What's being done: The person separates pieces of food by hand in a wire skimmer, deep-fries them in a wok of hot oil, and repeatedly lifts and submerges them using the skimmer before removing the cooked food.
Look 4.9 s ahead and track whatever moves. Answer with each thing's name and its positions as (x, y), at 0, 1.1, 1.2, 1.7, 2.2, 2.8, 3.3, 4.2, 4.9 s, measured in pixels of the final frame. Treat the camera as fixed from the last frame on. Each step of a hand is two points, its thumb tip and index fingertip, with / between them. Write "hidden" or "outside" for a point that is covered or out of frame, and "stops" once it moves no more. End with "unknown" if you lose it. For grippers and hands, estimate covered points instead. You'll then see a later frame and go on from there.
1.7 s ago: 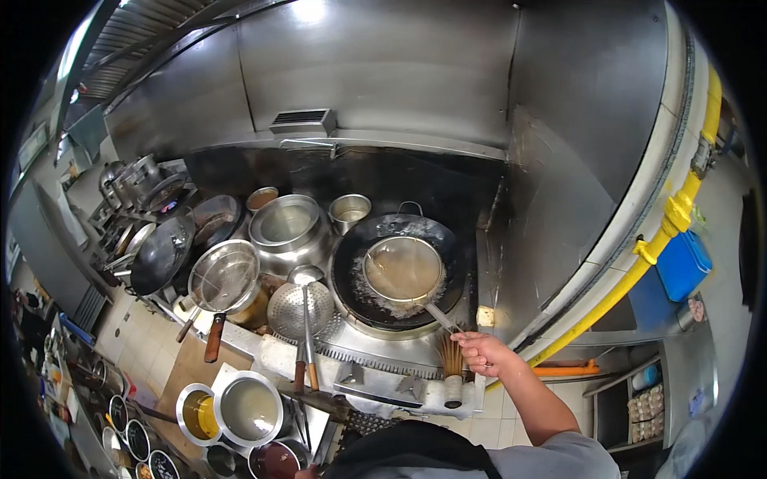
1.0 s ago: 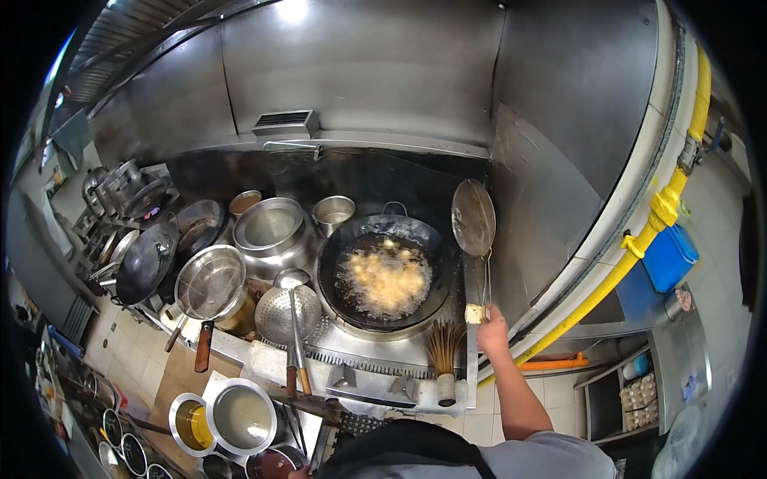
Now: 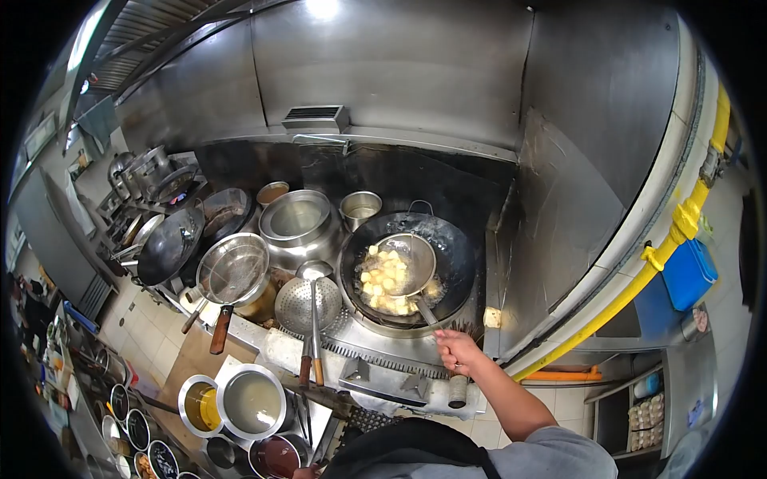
wire skimmer with metal loop handle: (405, 267) (449, 256) (444, 269) (408, 267) (401, 268) (409, 255) (399, 279) (410, 278) (424, 253)
batch of pale yellow food cubes: (386, 278) (403, 278) (403, 278) (389, 269) (385, 267) (394, 266) (405, 278) stops
left hand: (315, 454)/(320, 463) (317, 456)/(321, 466) (317, 456)/(321, 465) (318, 455)/(322, 465) (315, 460)/(319, 470) (318, 464)/(321, 474) (326, 467)/(326, 473) outside (329, 476)/(327, 475)
right hand: (439, 341)/(435, 334) (475, 335)/(474, 326) (468, 343)/(466, 335) (439, 325)/(437, 324) (439, 339)/(435, 333) (460, 330)/(458, 319) (449, 357)/(456, 332) (413, 444)/(407, 422) (490, 319)/(489, 312)

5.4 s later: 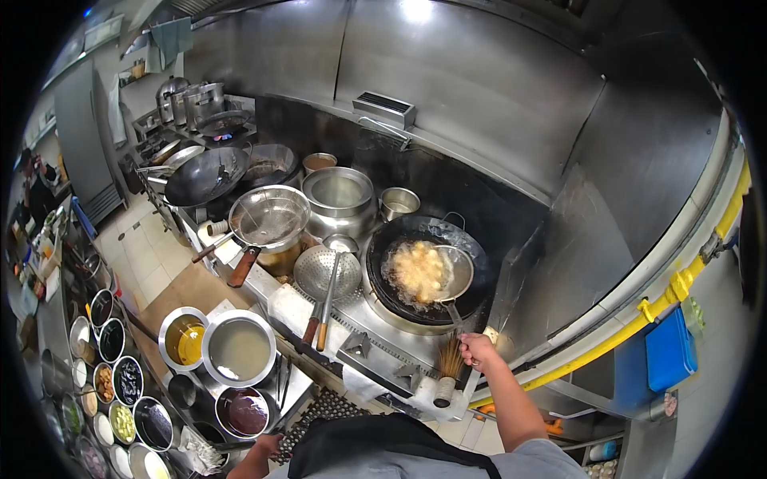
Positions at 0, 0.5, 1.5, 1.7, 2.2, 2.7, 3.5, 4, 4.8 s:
wire skimmer with metal loop handle: (445, 275) (425, 273) (450, 252) (450, 251) (485, 254) (433, 270) (424, 263) (425, 260) (465, 275)
batch of pale yellow food cubes: (419, 271) (409, 274) (428, 277) (428, 277) (428, 277) (415, 275) (420, 279) (432, 283) (432, 283)
left hand: (285, 442)/(286, 438) (288, 449)/(283, 449) (293, 453)/(291, 457) (293, 453)/(290, 456) (294, 446)/(289, 453) (290, 452)/(287, 460) (285, 454)/(286, 444) (299, 442)/(294, 446) (291, 445)/(288, 450)
right hand: (464, 338)/(460, 337) (458, 348)/(454, 347) (474, 327)/(473, 323) (478, 328)/(476, 322) (498, 328)/(496, 322) (448, 330)/(447, 330) (471, 343)/(468, 337) (479, 361)/(478, 351) (477, 342)/(476, 341)

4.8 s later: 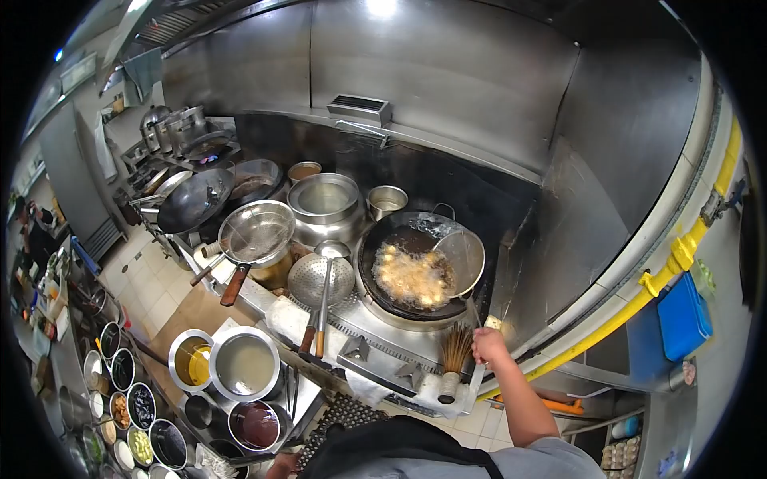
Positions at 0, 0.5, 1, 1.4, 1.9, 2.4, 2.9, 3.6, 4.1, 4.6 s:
wire skimmer with metal loop handle: (459, 266) (415, 264) (428, 261) (434, 247) (405, 256) (420, 238) (462, 253) (417, 262) (433, 250) (471, 240)
batch of pale yellow food cubes: (412, 277) (400, 269) (411, 263) (420, 265) (410, 273) (410, 273) (410, 273) (399, 260) (419, 263) (413, 266)
left hand: (303, 453)/(302, 459) (303, 453)/(300, 460) (303, 454)/(297, 465) (303, 464)/(300, 469) (304, 465)/(301, 474) outside (307, 478)/outside (299, 464)/(299, 469) (301, 457)/(301, 464) (302, 464)/(302, 470)
right hand: (475, 335)/(474, 333) (437, 326)/(436, 328) (462, 325)/(464, 326) (475, 319)/(473, 310) (457, 327)/(459, 321) (469, 316)/(466, 308) (481, 322)/(479, 317) (447, 325)/(444, 323) (470, 321)/(467, 316) (495, 308)/(495, 300)

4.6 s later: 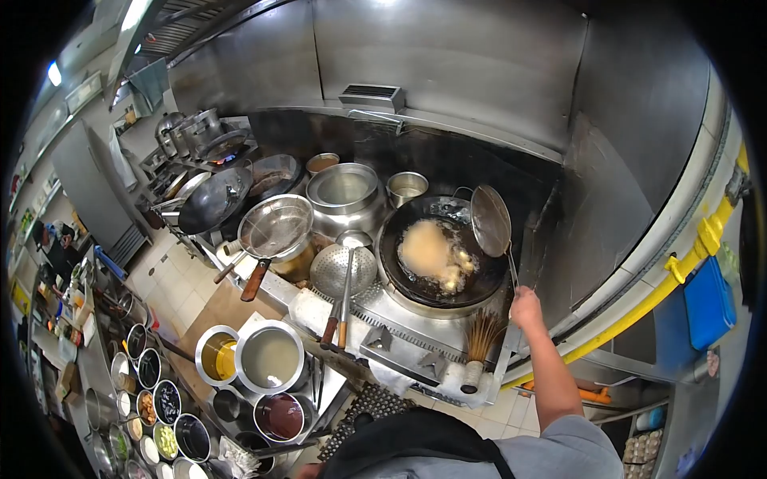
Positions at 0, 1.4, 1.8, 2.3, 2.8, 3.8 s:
wire skimmer with metal loop handle: (491, 224) (442, 251) (443, 256) (459, 233) (435, 247) (473, 248)
left hand: (325, 454)/(325, 460) (317, 444)/(316, 446) (319, 445)/(318, 446) (321, 446)/(321, 449) (319, 443)/(320, 447) (323, 446)/(324, 453)
right hand: (518, 294)/(518, 286) (491, 314)/(488, 314) (506, 327)/(500, 319) (512, 307)/(510, 297) (501, 328)/(496, 320) (494, 314)/(492, 311)

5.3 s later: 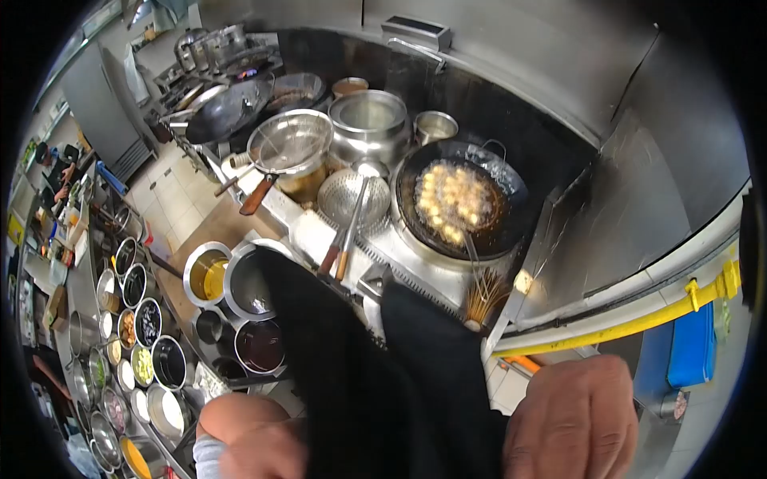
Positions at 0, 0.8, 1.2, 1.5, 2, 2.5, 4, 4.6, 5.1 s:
wire skimmer with metal loop handle: (455, 202) (455, 202) (455, 202) (455, 202) (455, 202) (455, 202) (479, 166) (338, 104) (242, 97)
batch of pale yellow food cubes: (452, 199) (452, 199) (452, 199) (452, 199) (452, 199) (452, 199) (459, 183) (397, 138) (286, 136)
left hand: outside (392, 426)/(387, 363) (396, 475)/(384, 437) outside (384, 415)/(384, 399) (335, 349)/(337, 341) (313, 350)/(307, 345) (299, 328)/(299, 322) (281, 317)/(284, 312)
right hand: outside (588, 449)/(554, 445) (522, 335)/(486, 330) outside (464, 361)/(444, 348) (425, 351)/(418, 349) (483, 272)/(478, 273) (441, 227)/(436, 229) (334, 181)/(334, 179)

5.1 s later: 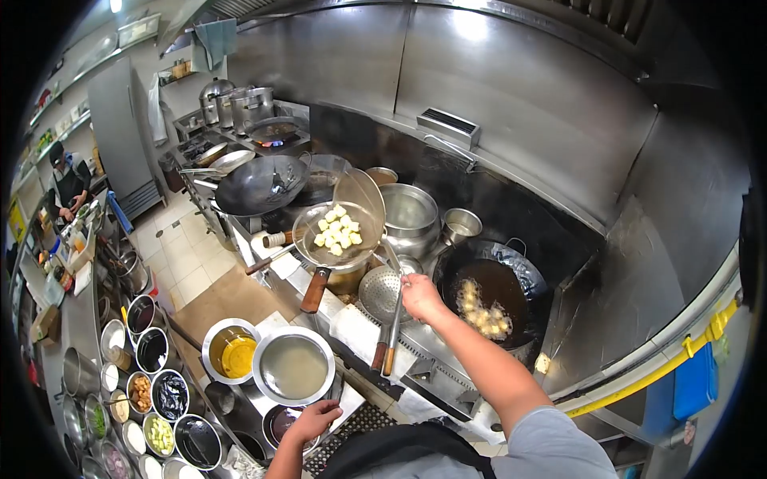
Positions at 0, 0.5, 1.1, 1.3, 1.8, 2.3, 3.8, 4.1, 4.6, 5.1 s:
wire skimmer with metal loop handle: (362, 212) (473, 229) (508, 311) (499, 302) (502, 299) (411, 228) (356, 274) stops
left hand: (341, 411)/(338, 405) (336, 403)/(334, 398) (366, 405)/(362, 398) (374, 414)/(368, 406) (369, 416)/(365, 412) (300, 326)/(315, 332) (315, 253)/(308, 254) (330, 250)/(318, 243) (318, 256)/(298, 252) (333, 279)/(333, 285)
right hand: (405, 290)/(401, 286) (500, 320)/(498, 316) (530, 371)/(527, 370) (524, 367)/(521, 367) (536, 374)/(530, 370) (467, 317)/(460, 311) (385, 298)/(380, 306) (416, 322)/(409, 330) (422, 380)/(417, 384) (415, 394)/(415, 395)

